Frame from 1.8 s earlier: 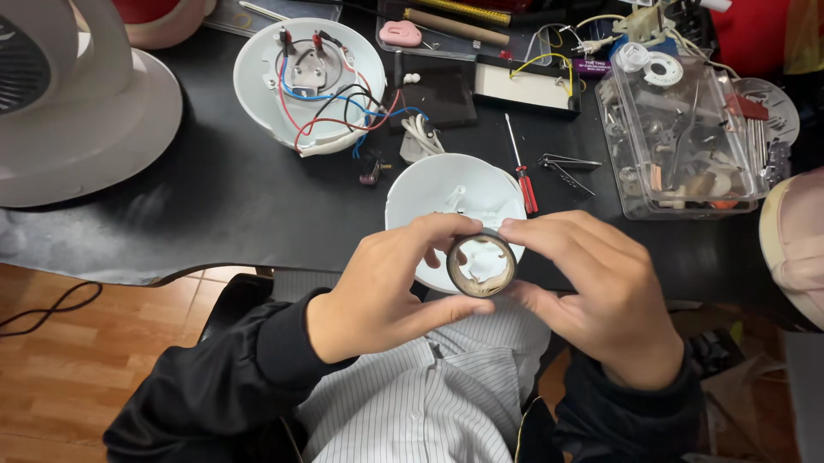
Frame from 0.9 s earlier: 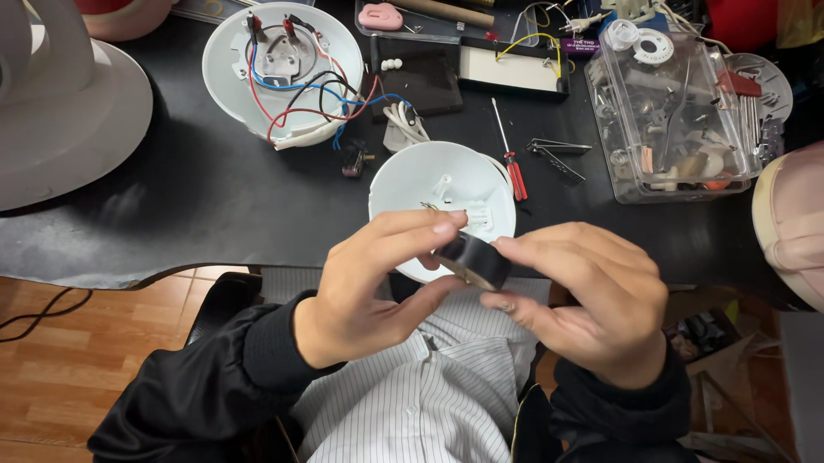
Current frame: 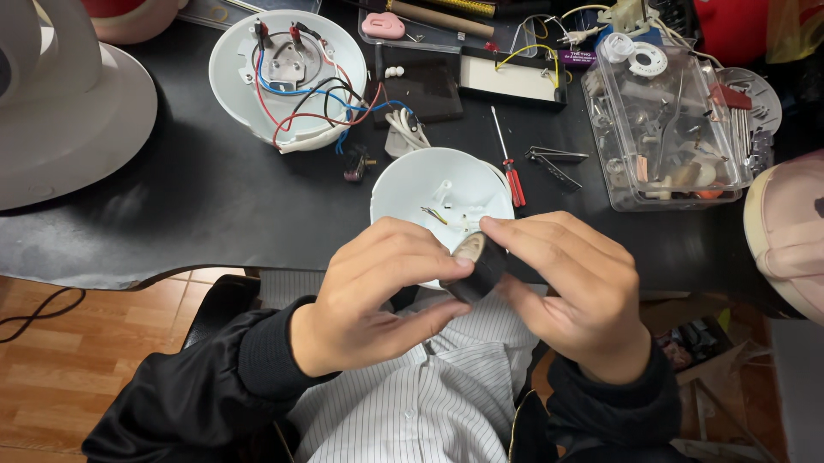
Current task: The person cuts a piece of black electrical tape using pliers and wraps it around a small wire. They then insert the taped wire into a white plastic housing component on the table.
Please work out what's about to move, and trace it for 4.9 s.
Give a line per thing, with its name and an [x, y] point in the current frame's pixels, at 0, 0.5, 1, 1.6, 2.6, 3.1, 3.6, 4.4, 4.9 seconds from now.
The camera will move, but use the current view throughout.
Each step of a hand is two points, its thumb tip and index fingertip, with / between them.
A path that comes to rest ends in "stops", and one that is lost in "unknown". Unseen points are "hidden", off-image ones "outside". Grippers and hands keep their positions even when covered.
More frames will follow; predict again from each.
black electrical tape roll: [474, 266] [467, 260] [463, 267] [465, 276] [463, 278] [448, 289] [450, 298] [462, 311] [460, 305]
left hand: [472, 306]/[462, 269] [456, 279]/[480, 285] [447, 294]/[486, 293] [453, 305]/[477, 313] [452, 299]/[455, 325] [454, 326]/[450, 336] [455, 341]/[446, 353] [458, 338]/[436, 370] [454, 336]/[454, 363]
right hand: [488, 258]/[488, 226] [494, 289]/[500, 248] [496, 278]/[495, 267] [505, 268]/[510, 270] [495, 319]/[503, 269] [485, 297]/[487, 290] [504, 259]/[490, 282] [518, 262]/[501, 286] [491, 309]/[492, 292]

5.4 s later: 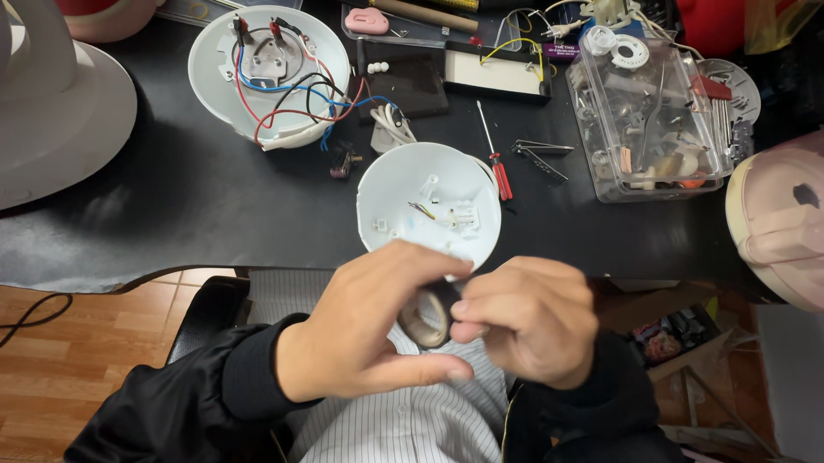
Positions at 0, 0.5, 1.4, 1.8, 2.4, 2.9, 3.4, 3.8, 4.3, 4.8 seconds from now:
black electrical tape roll: [429, 315] [423, 324] [446, 333] [435, 315] [439, 322] [431, 331] [439, 350] [427, 356] [413, 364] [400, 372]
strip of black electrical tape: hidden hidden hidden hidden [494, 303] [503, 297] [513, 314] [473, 330] [440, 333] [457, 329]
left hand: [469, 375]/[465, 276] [450, 340]/[461, 288] [456, 391]/[484, 283] [460, 365]/[468, 287] [458, 372]/[474, 304] [432, 383]/[464, 308] [423, 391]/[476, 335] [443, 399]/[477, 326] [452, 341]/[438, 331] [454, 345]/[427, 333]
right hand: [448, 324]/[460, 307] [462, 325]/[460, 306] [484, 318]/[490, 296] [484, 310]/[491, 288] [510, 300]/[516, 279] [542, 288]/[546, 269] [554, 307]/[556, 282] [477, 339]/[487, 324] [452, 340]/[465, 331] [502, 354]/[482, 324]

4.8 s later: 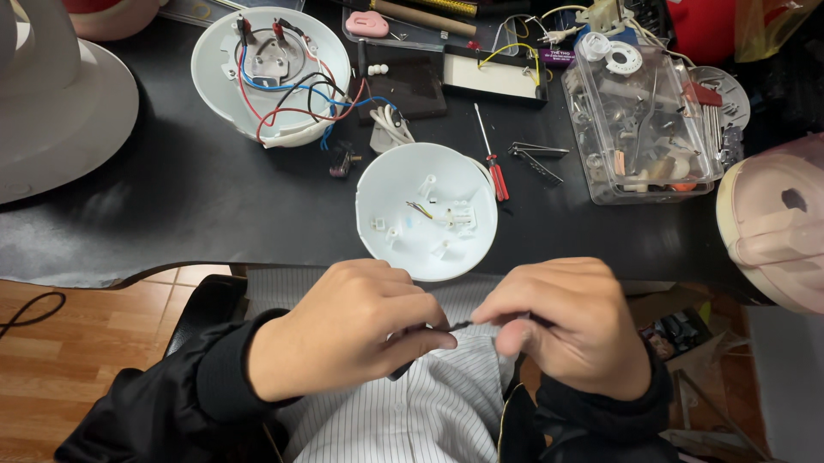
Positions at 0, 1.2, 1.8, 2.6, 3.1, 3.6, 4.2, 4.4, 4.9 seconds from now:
black electrical tape roll: [400, 368] [352, 298] [357, 299] [344, 285] [354, 302] [360, 304] [358, 312] stops
metal nail clipper: [536, 154] [536, 154] [527, 157] [626, 162] [534, 231] [417, 282] [410, 288] [406, 291] [400, 294]
left hand: [454, 342]/[428, 330] [382, 293]/[371, 285] [341, 290]/[341, 286] [350, 274]/[350, 269] [357, 277]/[360, 270] [358, 275]/[365, 268] [357, 289]/[367, 280] stops
right hand: [503, 347]/[482, 320] [526, 217]/[555, 160] [528, 177]/[542, 171] [654, 178]/[630, 189] [573, 261]/[560, 257] [447, 307]/[440, 296] [436, 311]/[429, 302] [436, 313]/[429, 303] [421, 321]/[415, 302]

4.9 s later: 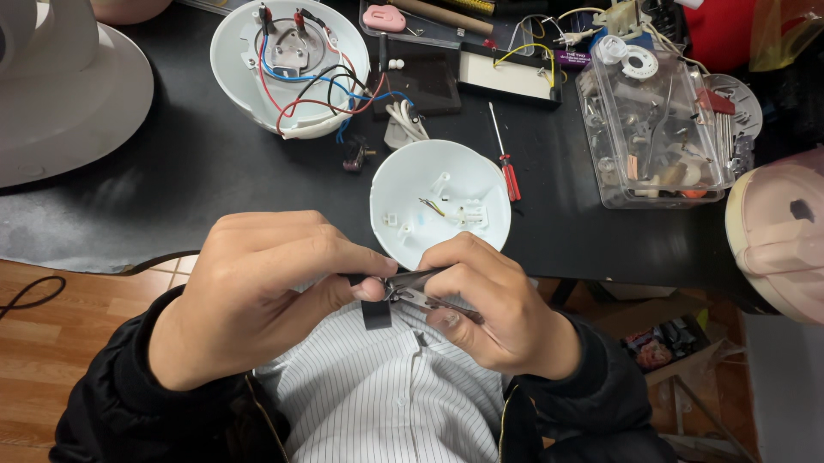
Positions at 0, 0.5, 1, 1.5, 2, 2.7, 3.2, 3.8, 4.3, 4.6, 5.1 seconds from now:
black electrical tape roll: [376, 311] [378, 313] [377, 312] [377, 314] [378, 316] [381, 316] [384, 315] [386, 315] [385, 312] [383, 301] [390, 299]
metal nail clipper: [418, 289] [411, 291] [412, 291] [412, 288] [413, 288] [414, 288] [417, 288] [420, 287] [416, 280] [435, 266] [568, 182]
right hand: [438, 317]/[430, 298] [425, 319]/[420, 292] [421, 318]/[424, 284] [418, 314]/[430, 282] [420, 308]/[433, 285] [422, 306]/[438, 288] [420, 294]/[451, 299] [426, 284]/[456, 301] [423, 301]/[455, 299] [451, 296]/[473, 282] [563, 195]/[579, 176]

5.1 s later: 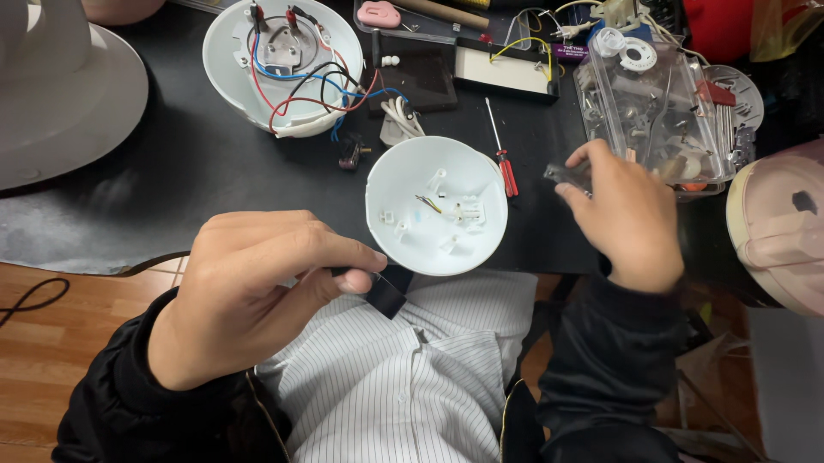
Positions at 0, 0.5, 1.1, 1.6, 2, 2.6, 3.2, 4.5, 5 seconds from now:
black electrical tape roll: [385, 297] [381, 304] [402, 318] [419, 303] [419, 301] [423, 307] [429, 304] [441, 317] [419, 310]
strip of black electrical tape: hidden hidden hidden [395, 296] [394, 295] [389, 296] [390, 295] [382, 299] [114, 292]
left hand: [369, 271]/[372, 266] [368, 280]/[381, 273] [397, 298]/[404, 289] [381, 288]/[396, 283] [375, 277]/[377, 287] [372, 271]/[367, 279] [364, 270]/[369, 282] [346, 273]/[365, 286] outside/[93, 261]
right hand: [562, 190]/[578, 171] [535, 186]/[556, 162] [395, 357]/[405, 281] [415, 341]/[419, 286] [416, 344]/[424, 293] [418, 350]/[424, 309] [426, 346]/[430, 312] [441, 358]/[446, 329] [418, 359]/[418, 314]

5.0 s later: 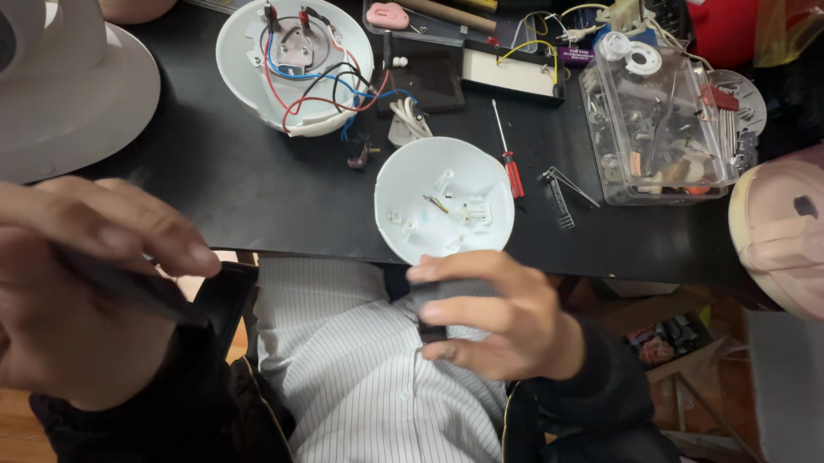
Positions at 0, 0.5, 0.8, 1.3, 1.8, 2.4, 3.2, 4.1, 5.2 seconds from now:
black electrical tape roll: [431, 309] [261, 281] [232, 201] hidden hidden [256, 182] stops
strip of black electrical tape: [135, 287] [128, 293] [117, 291] [234, 258] [343, 278] [435, 330] [475, 298] [464, 317] [469, 315]
left hand: [2, 235]/[114, 256] outside/[96, 270] outside/[122, 251] [199, 226]/[238, 217] [290, 270]/[331, 235] [419, 351]/[429, 318] [484, 331]/[471, 299] [464, 307]/[453, 308] [469, 311]/[459, 311]
right hand: [428, 357]/[429, 313] [244, 308]/[221, 291] [239, 220]/[209, 207] [232, 257]/[230, 184] [352, 333]/[340, 265] [462, 326]/[467, 315] [458, 297]/[475, 300] [456, 315]/[468, 317] [470, 308]/[480, 311]

